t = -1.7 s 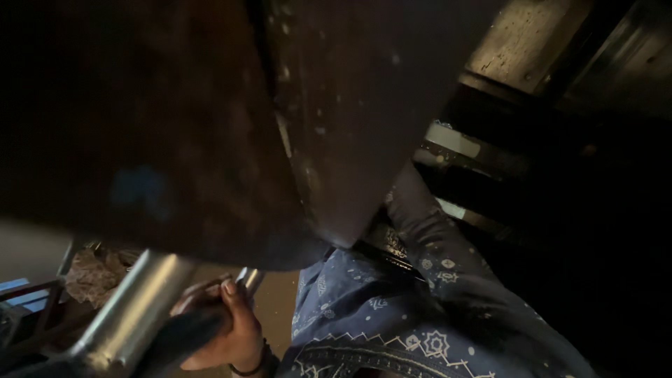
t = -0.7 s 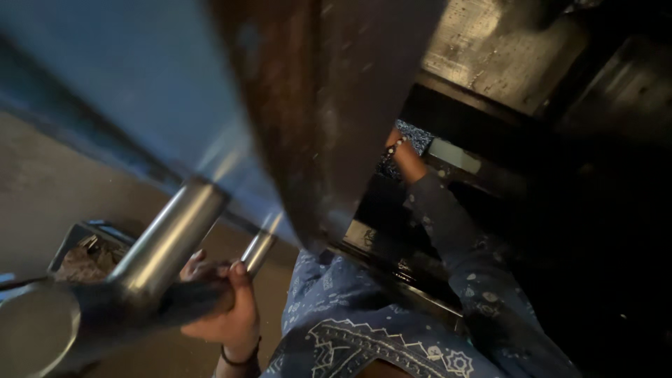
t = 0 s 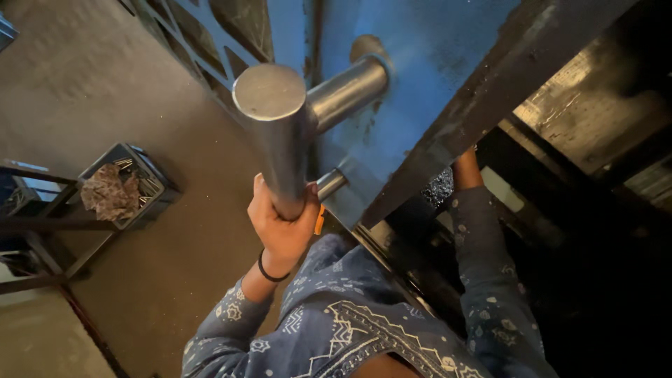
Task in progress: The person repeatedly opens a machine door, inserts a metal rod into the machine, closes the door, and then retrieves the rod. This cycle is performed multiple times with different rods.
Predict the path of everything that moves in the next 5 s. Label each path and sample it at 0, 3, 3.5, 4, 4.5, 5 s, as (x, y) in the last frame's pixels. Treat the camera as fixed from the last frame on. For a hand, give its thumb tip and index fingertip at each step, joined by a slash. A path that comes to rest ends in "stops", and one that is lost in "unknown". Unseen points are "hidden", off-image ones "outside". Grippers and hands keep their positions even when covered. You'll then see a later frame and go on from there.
blue sliding machine door with steel handle: (368, 89) hidden hidden (334, 243) stops
right hand: (421, 98)/(444, 81) outside outside outside outside outside

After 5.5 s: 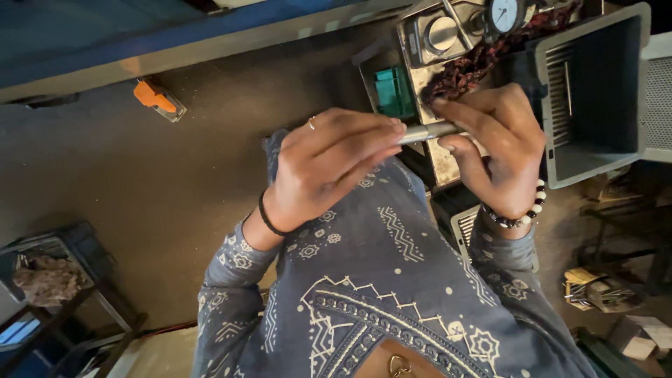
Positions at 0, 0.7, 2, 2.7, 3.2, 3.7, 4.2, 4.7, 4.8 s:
machined steel rod: (422, 132) (419, 81) hidden hidden (423, 163) (377, 175) (368, 174) (397, 217) (401, 220)
small notched metal snap gauge: (462, 148) (462, 148) (462, 148) (462, 148) (462, 148) (446, 157) (475, 163) (462, 142) (458, 149)
left hand: (393, 151)/(393, 129) (366, 113)/(368, 101) (339, 131)/(339, 119) (333, 133)/(333, 121) (381, 167)/(415, 150) (357, 149)/(368, 147) (365, 163)/(378, 161) (358, 139)/(378, 143) (358, 140)/(383, 150)
right hand: (434, 140)/(451, 104) (405, 87)/(409, 75) (460, 17)/(478, 6) (450, 15)/(459, 8) (434, 161)/(412, 162) (384, 177)/(374, 169) (373, 180)/(356, 177) (397, 223)/(381, 216) (402, 230)/(378, 222)

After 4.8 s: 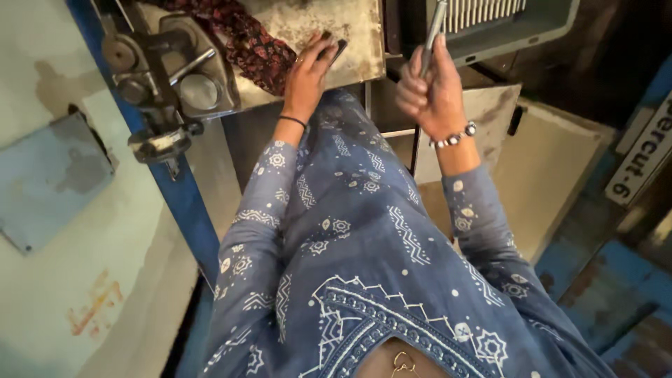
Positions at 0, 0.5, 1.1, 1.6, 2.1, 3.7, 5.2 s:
machined steel rod: (433, 37) (428, 102) (382, 71) (375, 80) (364, 123) outside hidden
small notched metal snap gauge: (336, 50) (332, 36) (332, 36) (332, 36) (332, 36) (332, 36) hidden
flat square metal snap gauge: hidden (279, 65) (331, 67) (354, 113) (352, 122) outside hidden
left hand: (325, 59)/(341, 32) (283, 68)/(269, 31) (321, 62)/(326, 54) (355, 73)/(360, 48) (372, 80)/(368, 104) (244, 96)/(237, 86) (387, 204)/(390, 206)
right hand: (445, 39)/(422, 72) (439, 132)/(417, 81) (384, 87)/(391, 81) (384, 88)/(376, 85) (378, 129)/(375, 125) outside (380, 206)/(384, 208)

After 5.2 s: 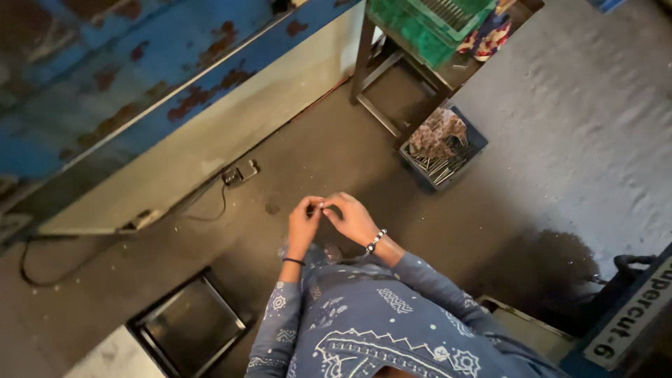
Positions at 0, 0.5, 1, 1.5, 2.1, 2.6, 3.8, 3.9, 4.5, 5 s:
rusty blue sliding machine door with steel handle: (116, 68) (116, 68) (110, 141) (102, 165) (99, 90) (30, 118) outside outside outside outside
dark steel rod blank: hidden hidden hidden hidden (426, 56) (292, 62) hidden hidden (127, 62) (114, 69)
steel rod with shiny turned end: hidden hidden hidden hidden hidden hidden hidden hidden (157, 85) (137, 71)
left hand: (321, 200)/(322, 195) (306, 156)/(306, 148) (53, 127)/(21, 142) (43, 187)/(31, 217) (113, 138)/(102, 158) (40, 147)/(10, 163) (117, 199)/(114, 205) (125, 210)/(126, 215) (146, 248)/(140, 250) (147, 258)/(139, 260)
right hand: (325, 213)/(324, 205) (335, 171)/(337, 164) (451, 70)/(456, 67) (405, 82)/(408, 85) (418, 69)/(412, 61) (293, 73)/(281, 63) (77, 22)/(69, 44) (97, 20)/(82, 37) (133, 28)/(123, 54) (117, 99)/(118, 43)

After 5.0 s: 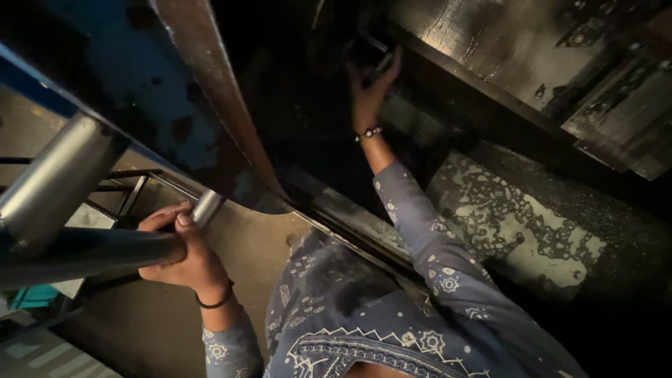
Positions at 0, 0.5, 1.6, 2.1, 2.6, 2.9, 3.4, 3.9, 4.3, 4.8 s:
rusty blue sliding machine door with steel handle: (116, 89) (125, 84) hidden hidden (283, 172) (325, 227) (404, 317) stops
steel rod with shiny turned end: (382, 63) (350, 59) (648, 336) (506, 315) (418, 301) (407, 293) (365, 287) (366, 350) (396, 373) (427, 365)
right hand: (346, 58)/(403, 36) (327, 70)/(392, 41) (640, 323)/(643, 314) outside (435, 270)/(427, 280) (404, 277)/(400, 286) (358, 285)/(359, 283) (357, 342)/(363, 346) (394, 365)/(392, 369) (428, 353)/(423, 360)

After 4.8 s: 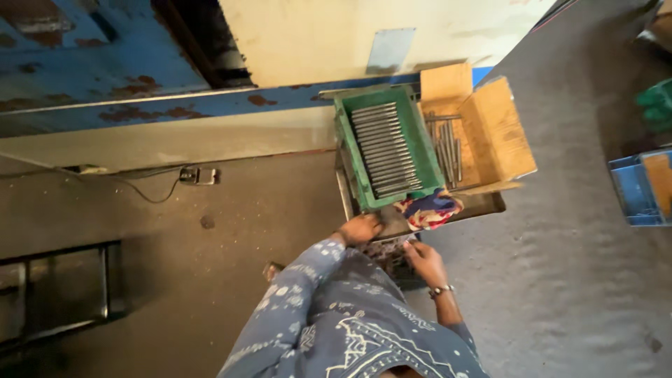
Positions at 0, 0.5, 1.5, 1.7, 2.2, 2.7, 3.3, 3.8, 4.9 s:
steel rod with shiny turned end: (411, 252) (368, 241) (453, 239) (467, 264) (378, 253) (296, 228) (219, 275) (143, 301) (77, 368)
dark metal plate gauge: (380, 219) (344, 217) (329, 231) (358, 239) hidden hidden hidden hidden hidden
left hand: (384, 231)/(389, 224) (346, 219)/(348, 210) (330, 236)/(333, 225) (366, 242)/(367, 232) (357, 227)/(363, 222) (263, 227)/(269, 222) (199, 288)/(209, 283) (153, 340)/(148, 346) outside
right hand: (402, 242)/(407, 253) (352, 212)/(350, 227) (476, 209)/(459, 220) (490, 241)/(472, 251) (371, 236)/(364, 244) (282, 234)/(285, 237) (222, 260)/(219, 265) (146, 295)/(139, 300) outside/(90, 374)

